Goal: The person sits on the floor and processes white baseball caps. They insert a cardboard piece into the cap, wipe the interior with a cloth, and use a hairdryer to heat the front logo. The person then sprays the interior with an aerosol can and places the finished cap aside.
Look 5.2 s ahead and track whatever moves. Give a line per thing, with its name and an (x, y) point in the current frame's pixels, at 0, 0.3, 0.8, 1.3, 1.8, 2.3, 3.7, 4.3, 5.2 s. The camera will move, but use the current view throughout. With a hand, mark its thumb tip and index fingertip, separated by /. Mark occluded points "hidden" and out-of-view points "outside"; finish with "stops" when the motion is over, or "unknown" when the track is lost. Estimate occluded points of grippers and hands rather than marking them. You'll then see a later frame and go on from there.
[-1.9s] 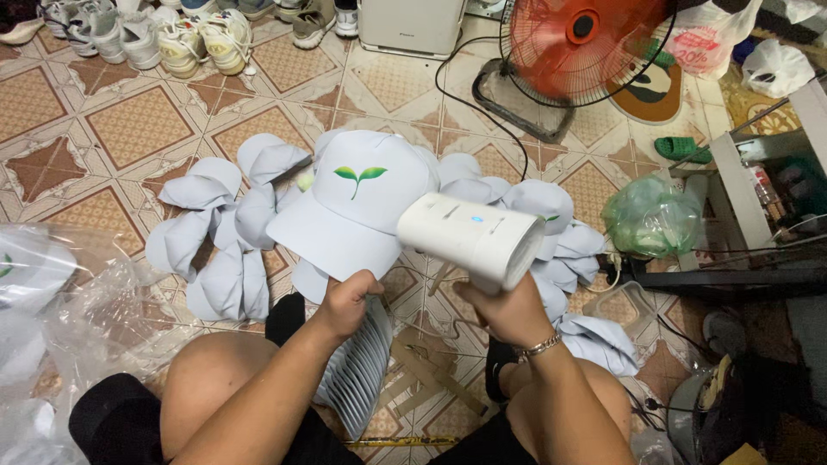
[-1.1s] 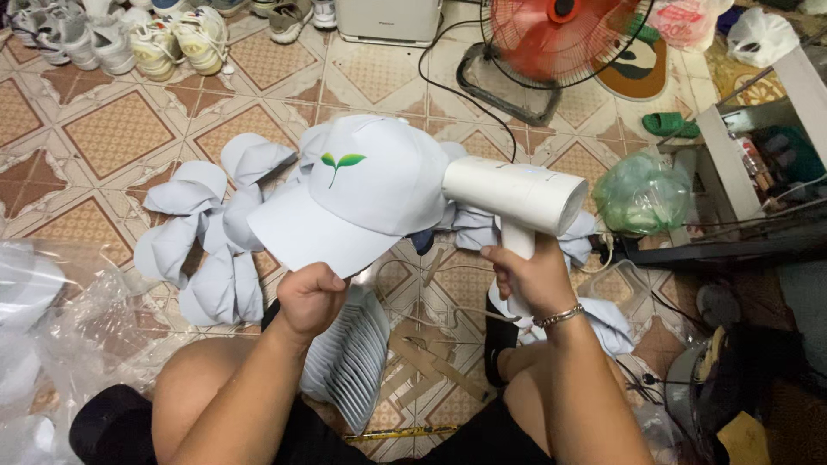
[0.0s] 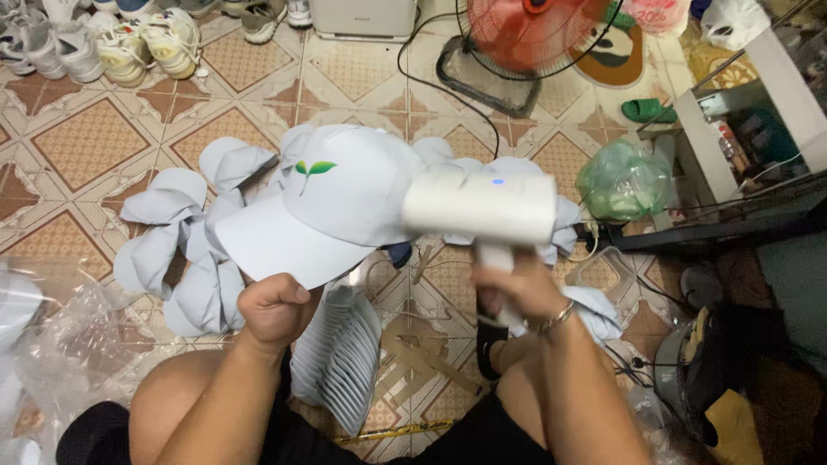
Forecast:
white baseball cap with green sprout logo: (329, 200) (321, 201) (342, 192) (406, 242) (420, 239) (407, 267) (315, 185) stops
white handheld steamer (hairdryer-like): (483, 217) (478, 208) (554, 179) (571, 183) (558, 199) (507, 197) (417, 246) (442, 223) (424, 240)
green watermelon plush toy: hidden hidden hidden (340, 212) (352, 237) (352, 262) (274, 233) (296, 241) (284, 240)
blue and yellow cloth mitt: (398, 253) (390, 249) (418, 244) hidden hidden hidden hidden hidden hidden
left hand: (294, 296)/(308, 232) (280, 294)/(304, 211) (322, 305)/(341, 251) (363, 317)/(380, 276) (360, 263)/(361, 223) (358, 231)/(345, 225) (311, 226)/(309, 217) (318, 230)/(313, 219) (315, 224)/(322, 218)
right hand: (468, 268)/(476, 254) (458, 267)/(470, 258) (514, 209)/(514, 216) (516, 220)/(518, 220) (494, 249)/(498, 213) (468, 256)/(475, 240) (413, 282)/(421, 265) (423, 277)/(432, 266) (418, 275)/(426, 244)

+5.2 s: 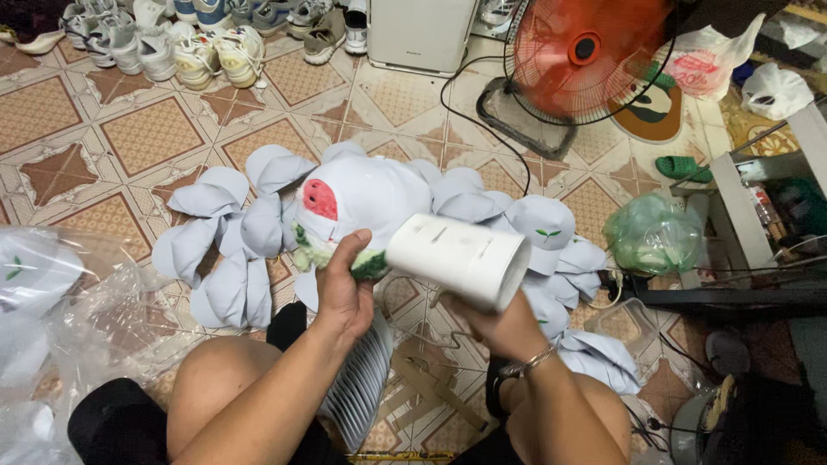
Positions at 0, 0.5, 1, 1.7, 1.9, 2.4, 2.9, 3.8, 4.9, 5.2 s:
white baseball cap with green sprout logo: (366, 204) (371, 206) (371, 207) (368, 206) (370, 203) (403, 206) (436, 240) (370, 213) stops
white handheld steamer (hairdryer-like): (459, 262) (481, 240) (456, 266) (464, 262) (492, 237) (564, 221) (554, 238) (438, 285) (458, 267) (447, 282)
green watermelon plush toy: (329, 245) (340, 247) (334, 244) (329, 246) (342, 250) (371, 266) (397, 287) (336, 253) (348, 259) (340, 257)
left hand: (360, 234)/(365, 229) (368, 238)/(367, 233) (367, 241)/(366, 234) (355, 235)/(366, 231) (354, 238)/(366, 231) (359, 238)/(378, 222) (376, 245)/(406, 234) (367, 242)/(343, 224) (365, 243)/(341, 224) (360, 240)/(334, 216)
right hand: (450, 294)/(460, 266) (458, 291)/(462, 268) (456, 299)/(465, 271) (452, 295)/(468, 273) (462, 286)/(474, 284) (521, 244)/(527, 248) (505, 267)/(520, 246) (444, 312)/(453, 272) (447, 304)/(454, 267) (448, 306)/(456, 268)

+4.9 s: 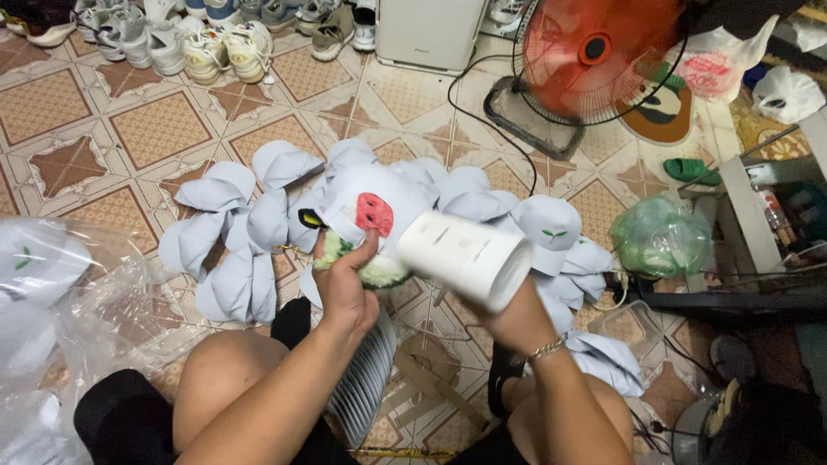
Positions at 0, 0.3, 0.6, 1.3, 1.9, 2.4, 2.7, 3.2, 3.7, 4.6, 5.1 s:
white baseball cap with green sprout logo: (379, 207) (378, 203) (373, 196) (380, 200) (378, 196) (376, 192) (393, 200) (478, 249) (458, 250) (418, 230) (401, 222)
white handheld steamer (hairdryer-like): (465, 262) (454, 277) (448, 278) (457, 285) (473, 262) (439, 290) (546, 233) (591, 235) (582, 232) (515, 243) (473, 274)
green watermelon plush toy: (355, 252) (348, 250) (340, 244) (346, 250) (354, 253) (337, 242) (364, 254) (408, 284) (398, 293) (372, 263) (365, 262)
blue and yellow cloth mitt: (310, 218) (309, 214) (302, 207) hidden hidden hidden hidden (417, 189) (399, 201) (377, 184) (353, 187)
left hand: (373, 236)/(349, 216) (368, 233)/(342, 209) (359, 228)/(352, 208) (351, 228)/(360, 212) (351, 228)/(357, 209) (351, 226)/(352, 205) (363, 247)/(361, 213) (386, 272)/(417, 255) (409, 259)/(412, 256) (385, 241)/(383, 249) (381, 235)/(380, 248)
right hand: (453, 298)/(462, 262) (454, 301)/(463, 263) (454, 303)/(460, 267) (462, 310)/(464, 280) (456, 301)/(461, 275) (443, 317)/(446, 288) (504, 260)/(512, 262) (541, 248)/(530, 247) (541, 248)/(530, 249) (498, 296)/(506, 285) (480, 314)/(485, 287)

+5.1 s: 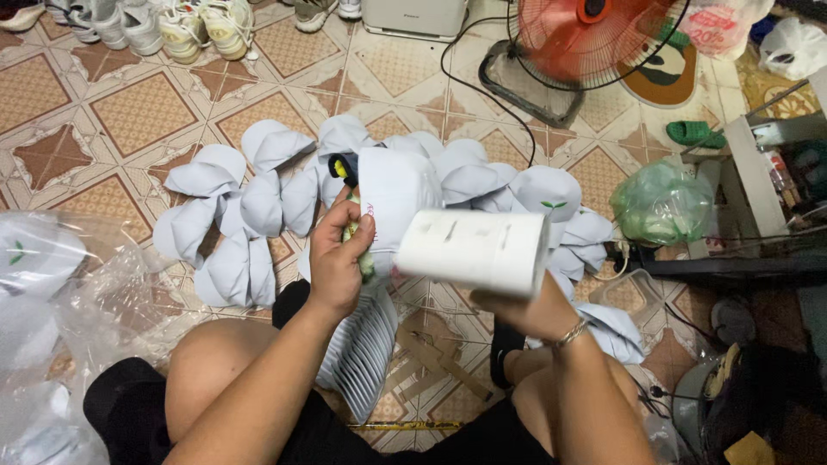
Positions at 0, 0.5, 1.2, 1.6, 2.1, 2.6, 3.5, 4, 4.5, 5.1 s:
white baseball cap with green sprout logo: (394, 203) (393, 193) (384, 194) (434, 207) (449, 261) (425, 196) (380, 186) (375, 183) (373, 183) (397, 195)
white handheld steamer (hairdryer-like): (472, 253) (488, 231) (517, 211) (547, 207) (591, 201) (630, 194) (492, 224) (488, 223) (487, 220) (566, 197)
green watermelon plush toy: (359, 245) (369, 243) (359, 245) (397, 275) hidden hidden (310, 167) (301, 167) (297, 167) (328, 172)
blue and yellow cloth mitt: (342, 168) (344, 173) (329, 170) (374, 212) (429, 335) (476, 251) hidden hidden hidden (460, 230)
left hand: (374, 217)/(374, 231) (382, 226)/(372, 234) (369, 224)/(365, 235) (417, 280)/(413, 284) (278, 205)/(401, 222) (395, 270)/(412, 224) (413, 265)/(413, 259) (407, 264)/(412, 254) (409, 269)/(415, 260) (414, 280)/(420, 270)
right hand: (480, 293)/(485, 266) (475, 286)/(478, 257) (497, 251)/(509, 233) (513, 227)/(487, 222) (547, 254)/(549, 245) (565, 210)/(566, 215) (470, 275)/(482, 261) (466, 275)/(473, 265) (461, 271)/(469, 262) (511, 230)/(521, 229)

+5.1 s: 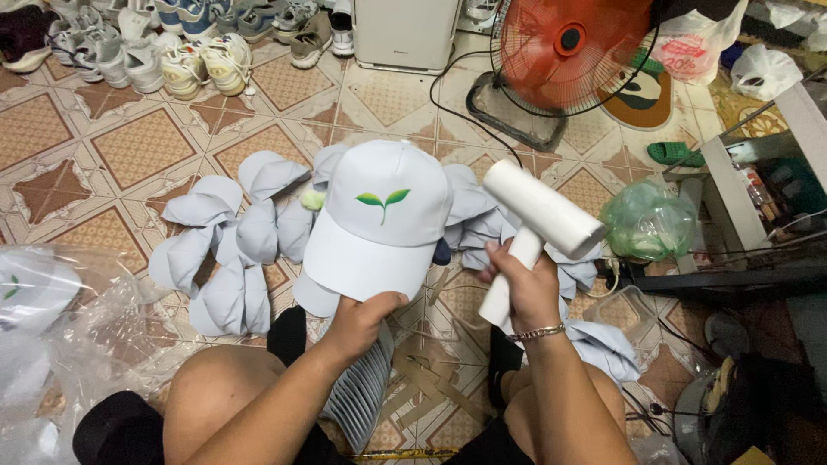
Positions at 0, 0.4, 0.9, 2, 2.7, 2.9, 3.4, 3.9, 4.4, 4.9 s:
white baseball cap with green sprout logo: (380, 220) (436, 231) (432, 243) (361, 235) (362, 229) (366, 232) (363, 234) (363, 239) (362, 232) (358, 246)
white handheld steamer (hairdryer-like): (540, 216) (557, 229) (574, 230) (455, 233) (456, 236) (444, 246) (451, 240) (443, 246) (432, 264) (459, 267)
green watermelon plush toy: (313, 199) (370, 184) (358, 210) (316, 225) (312, 221) (314, 223) (311, 225) (311, 229) (312, 226) (289, 221)
left hand: (399, 301)/(405, 292) (437, 335)/(431, 282) (373, 282)/(394, 233) (364, 252)/(369, 240) (362, 252)/(370, 242) (363, 254)/(371, 244) (361, 256)/(367, 243) (361, 257)/(367, 244) (359, 253)/(364, 241) (316, 244)/(327, 232)
right hand: (491, 249)/(500, 248) (516, 242)/(502, 229) (511, 259)/(517, 247) (443, 269)/(450, 269) (445, 274)/(448, 273) (441, 275)/(445, 274) (443, 276)/(448, 273) (441, 280)/(446, 275) (435, 287)/(439, 274) (465, 287)/(464, 276)

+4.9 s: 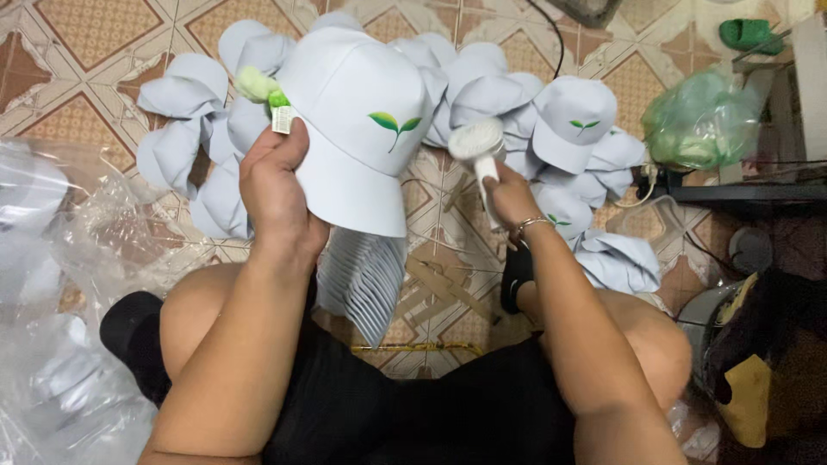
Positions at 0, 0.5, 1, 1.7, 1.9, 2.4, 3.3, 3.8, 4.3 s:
white baseball cap with green sprout logo: (355, 129) (349, 125) (427, 186) (462, 434) (456, 451) (602, 405) (429, 435) (457, 301) (454, 302)
white handheld steamer (hairdryer-like): (479, 152) (455, 232) hidden hidden hidden hidden hidden hidden hidden
green watermelon plush toy: (261, 88) (264, 101) (301, 112) (323, 350) (310, 353) outside outside stops
blue and yellow cloth mitt: hidden hidden hidden (433, 394) (427, 403) outside outside stops
left hand: (298, 125)/(312, 108) (296, 117)/(295, 111) (372, 207)/(368, 156) (443, 440)/(438, 399) (428, 443)/(400, 429) outside/(345, 447) outside/(397, 372) (403, 451)/(369, 437) (430, 406)/(440, 403)
right hand: (485, 178)/(484, 163) (460, 224)/(474, 234) (456, 314)/(483, 265) (509, 429)/(493, 410) (502, 464)/(500, 450) outside/(669, 456) outside (491, 403)/(490, 373) (614, 397)/(609, 364)

